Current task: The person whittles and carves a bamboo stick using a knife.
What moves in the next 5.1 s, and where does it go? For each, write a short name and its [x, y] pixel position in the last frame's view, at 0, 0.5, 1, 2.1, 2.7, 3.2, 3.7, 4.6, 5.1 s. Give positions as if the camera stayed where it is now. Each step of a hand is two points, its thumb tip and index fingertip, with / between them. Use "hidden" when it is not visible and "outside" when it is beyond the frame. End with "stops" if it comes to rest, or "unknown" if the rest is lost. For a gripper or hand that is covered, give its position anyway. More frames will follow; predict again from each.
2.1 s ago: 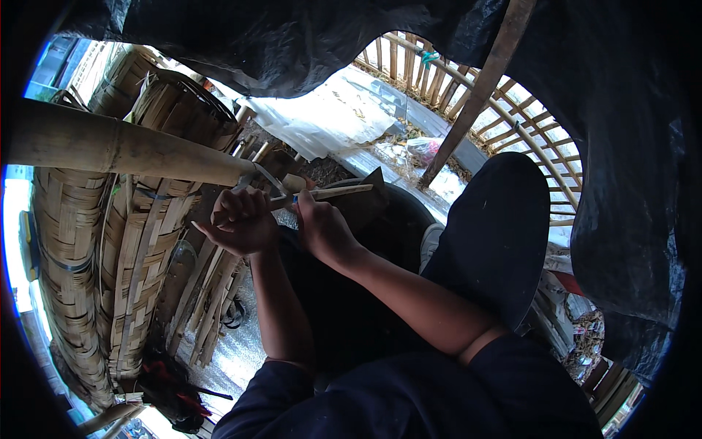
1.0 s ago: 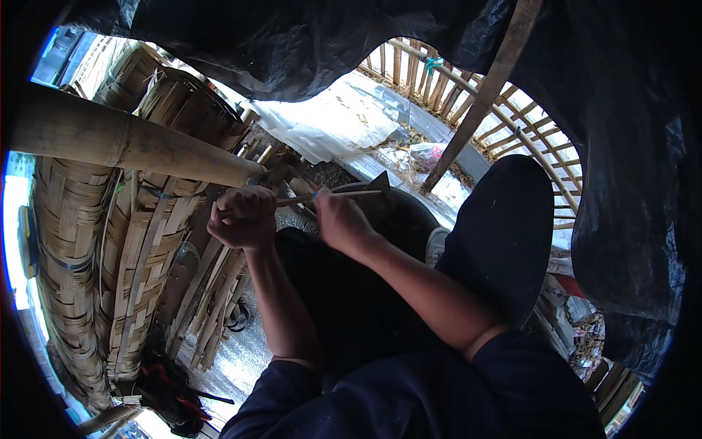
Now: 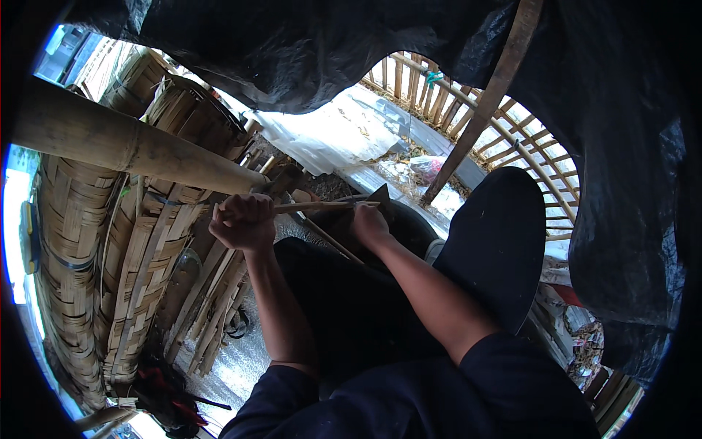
thin bamboo stick: [296, 206] [292, 212] [292, 209] [290, 208] [276, 215] [282, 210] [285, 205] [263, 219] [266, 213]
knife with blue handle: [356, 204] [315, 206] [336, 204] [352, 204] [344, 210] [359, 204] [377, 214] [371, 218] [382, 219]
left hand: [213, 210]/[238, 219] [208, 217]/[236, 225] [206, 215]/[231, 223] [206, 210]/[232, 220] [201, 217]/[226, 226] [202, 213]/[229, 220] [207, 207]/[234, 214] [182, 225]/[203, 229] [199, 214]/[225, 222]
right hand: [354, 215]/[356, 215] [320, 215]/[323, 214] [338, 211]/[343, 213] [352, 215]/[356, 213] [345, 220]/[347, 222] [356, 216]/[359, 215] [372, 220]/[375, 224] [374, 222]/[378, 224] [382, 219]/[386, 224]

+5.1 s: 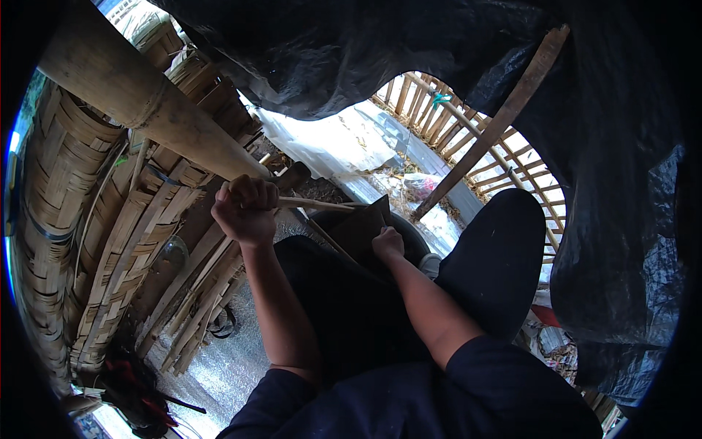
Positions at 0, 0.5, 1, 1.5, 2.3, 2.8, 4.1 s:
thin bamboo stick: [292, 202] [313, 204] [302, 204] [311, 204] [291, 192] stops
knife with blue handle: [383, 228] [378, 216] [353, 215] [377, 231] [372, 230] [389, 232] [385, 226]
left hand: [217, 192]/[242, 206] [229, 183]/[253, 202] [229, 185]/[255, 202] [231, 182]/[258, 201] [216, 191]/[236, 196] [217, 188]/[237, 195] [203, 190]/[225, 194]
right hand: [383, 228]/[385, 233] [379, 218]/[380, 225] [354, 219]/[356, 225] [377, 235]/[377, 241] [369, 233]/[371, 233] [385, 240]/[389, 243] [384, 231]/[388, 236]

